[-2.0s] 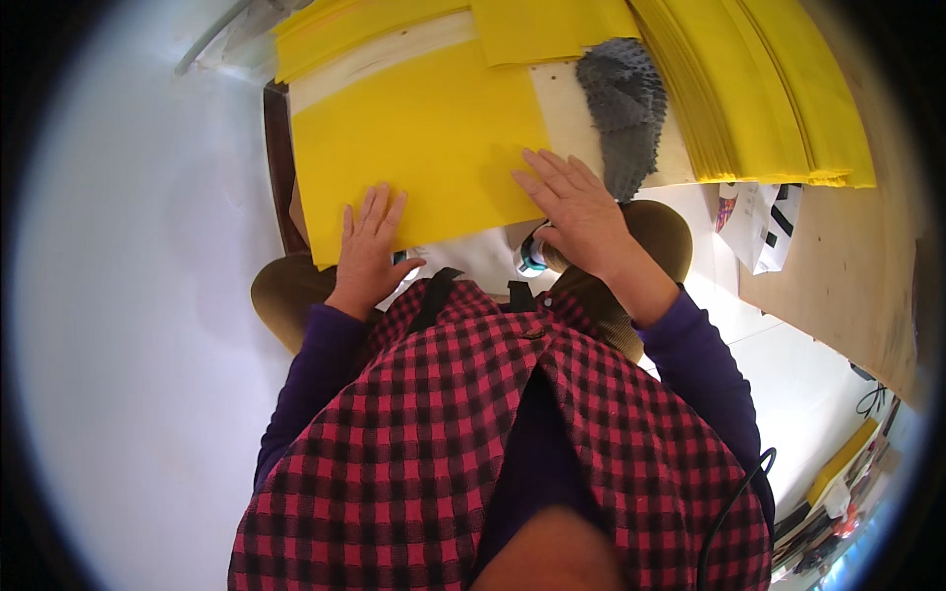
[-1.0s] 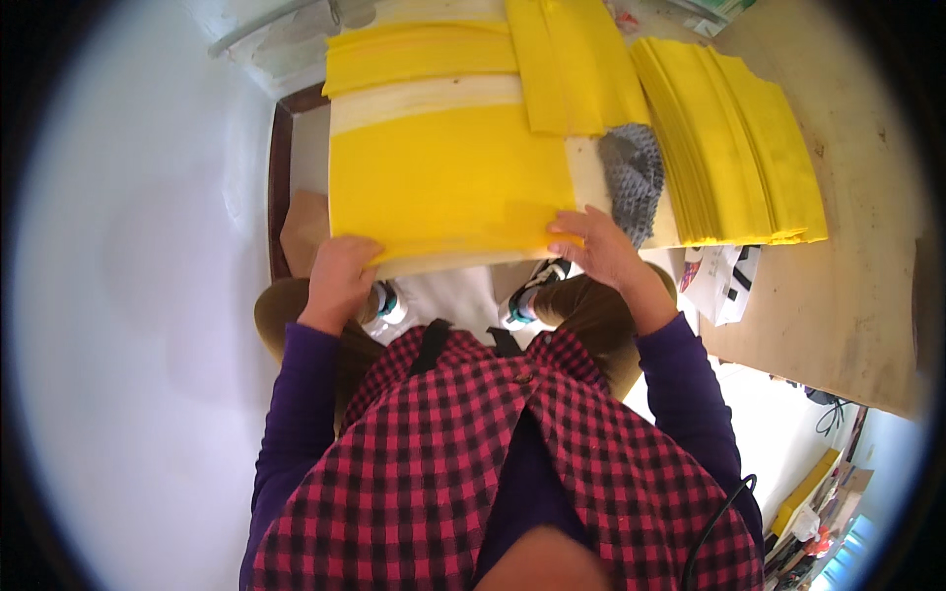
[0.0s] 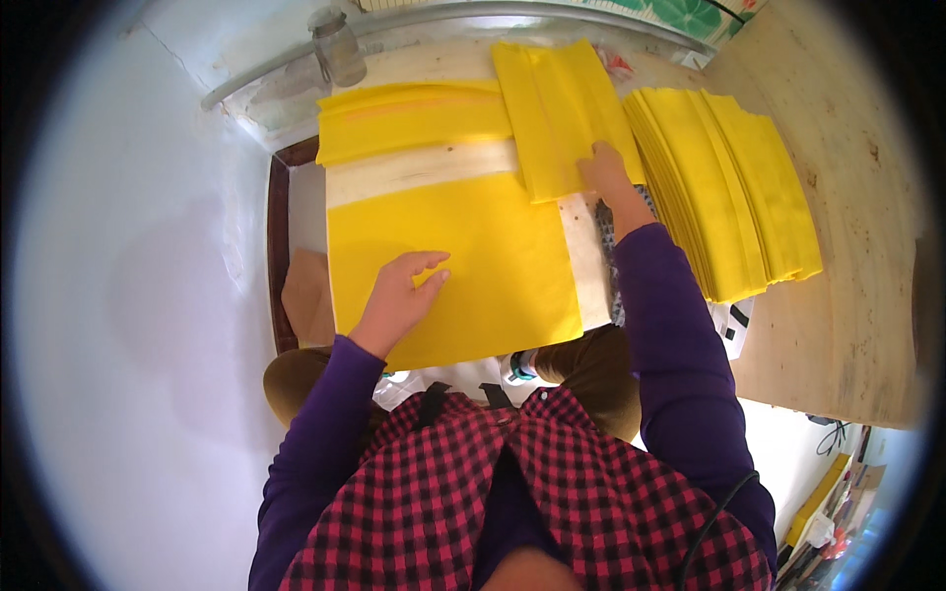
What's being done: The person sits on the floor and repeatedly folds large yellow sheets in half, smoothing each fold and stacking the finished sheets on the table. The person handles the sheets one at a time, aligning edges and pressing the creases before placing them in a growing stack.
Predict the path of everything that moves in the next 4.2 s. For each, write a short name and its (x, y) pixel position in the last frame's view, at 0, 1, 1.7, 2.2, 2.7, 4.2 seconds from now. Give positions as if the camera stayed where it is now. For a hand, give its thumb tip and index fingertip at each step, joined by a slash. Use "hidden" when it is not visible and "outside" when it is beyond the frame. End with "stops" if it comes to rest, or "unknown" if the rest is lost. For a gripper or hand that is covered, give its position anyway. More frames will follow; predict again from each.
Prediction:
flat yellow fabric sheet: (455, 269) (450, 268) (444, 294) stops
yellow fabric sheet with orange stripe: (573, 118) (579, 231) (465, 314) (430, 288) (418, 304) (418, 282)
left hand: (442, 275)/(441, 257) (342, 291)/(330, 277) (365, 269)/(369, 252) (351, 290)/(354, 273) (355, 300)/(355, 277) (365, 309)/(366, 286)
right hand: (577, 159)/(589, 150) (637, 290)/(630, 272) (589, 303)/(576, 284) (530, 251)/(531, 231) (420, 357)/(408, 322) (484, 264)/(488, 233)

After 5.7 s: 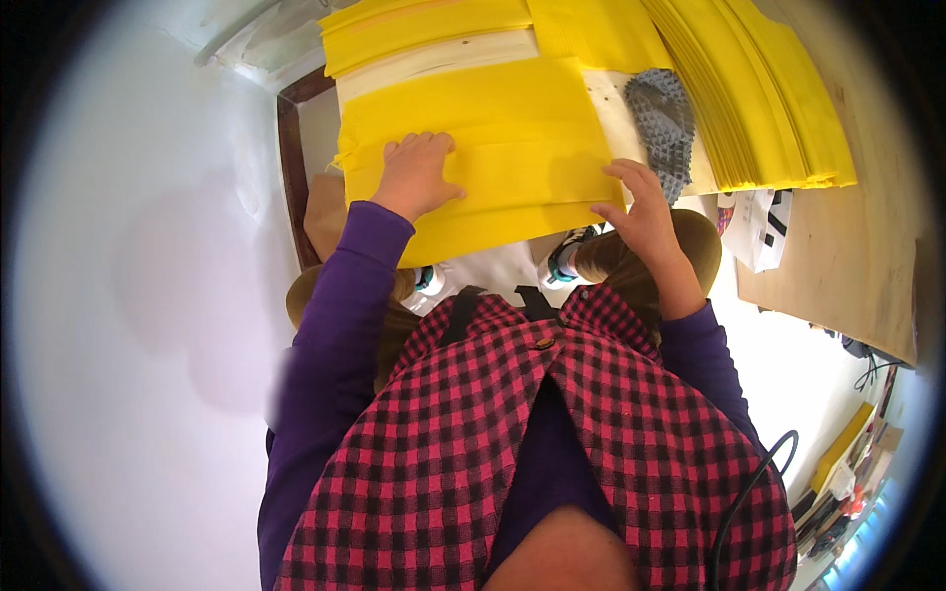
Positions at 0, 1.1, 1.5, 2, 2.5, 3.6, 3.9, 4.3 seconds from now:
yellow fabric sheet with orange stripe: (480, 165) (478, 199) (478, 199) (475, 200) (475, 199) (477, 193) (477, 178) (463, 152)
left hand: (456, 191)/(448, 150) (440, 271)/(455, 236) (440, 274)/(452, 245) (446, 270)/(455, 245) (447, 270)/(457, 242) (440, 258)/(449, 239) (405, 262)/(410, 240) (330, 231)/(339, 209)
right hand: (599, 208)/(608, 170) (602, 233)/(596, 196) (607, 221)/(597, 170) (535, 146)/(533, 125) (527, 184)/(520, 159) (566, 253)/(551, 228) (580, 237)/(565, 223) (589, 160)/(572, 150)

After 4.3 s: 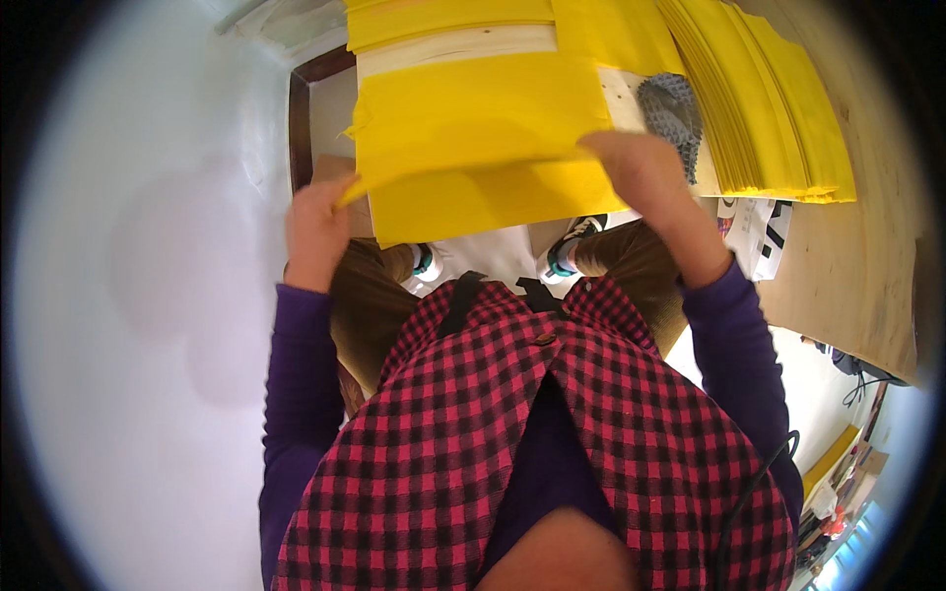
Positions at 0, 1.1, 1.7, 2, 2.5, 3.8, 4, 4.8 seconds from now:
left hand: (338, 199)/(349, 177) (382, 212)/(401, 187) (380, 220)/(398, 192) (383, 225)/(398, 192) (389, 226)/(399, 190) (388, 227)/(398, 190) (387, 223)/(391, 187) (378, 207)/(363, 168)
right hand: (601, 150)/(585, 139) (601, 187)/(585, 167) (602, 195)/(581, 167) (604, 195)/(582, 167) (603, 194)/(581, 166) (601, 181)/(607, 143) (601, 149)/(617, 120) (615, 143)/(627, 116)

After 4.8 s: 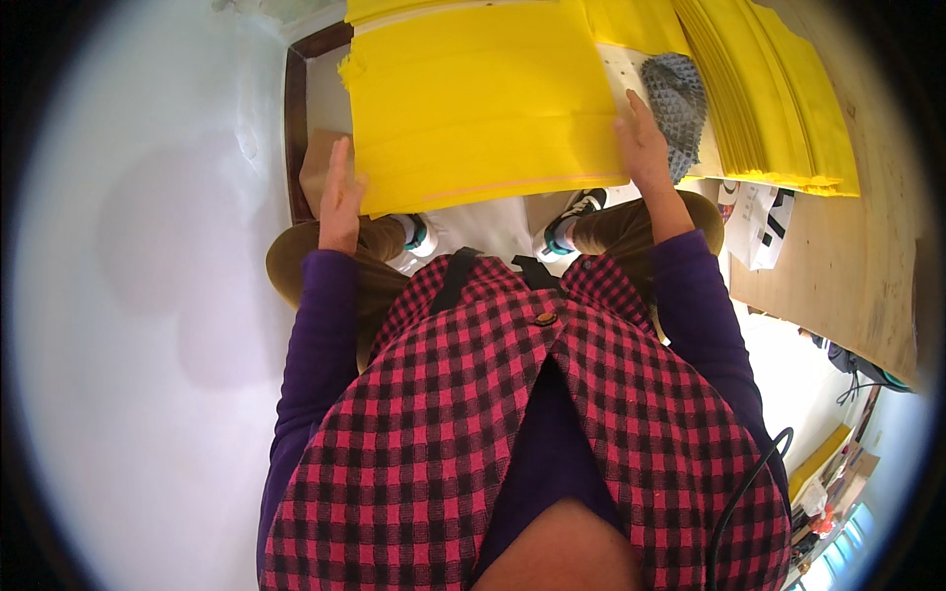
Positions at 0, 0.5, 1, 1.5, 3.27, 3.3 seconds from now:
yellow fabric sheet with orange stripe: (480, 103) (484, 102) (482, 93) (478, 80) (483, 102) (482, 102)
left hand: (371, 177)/(357, 138) (361, 169)/(344, 151) (422, 202)/(424, 162) (385, 175)/(391, 150) (383, 185)/(368, 151) (382, 186)/(369, 153)
right hand: (617, 119)/(630, 93) (603, 132)/(619, 96) (573, 156)/(561, 137) (573, 140)/(569, 129) (605, 188)/(612, 134) (605, 187)/(612, 134)

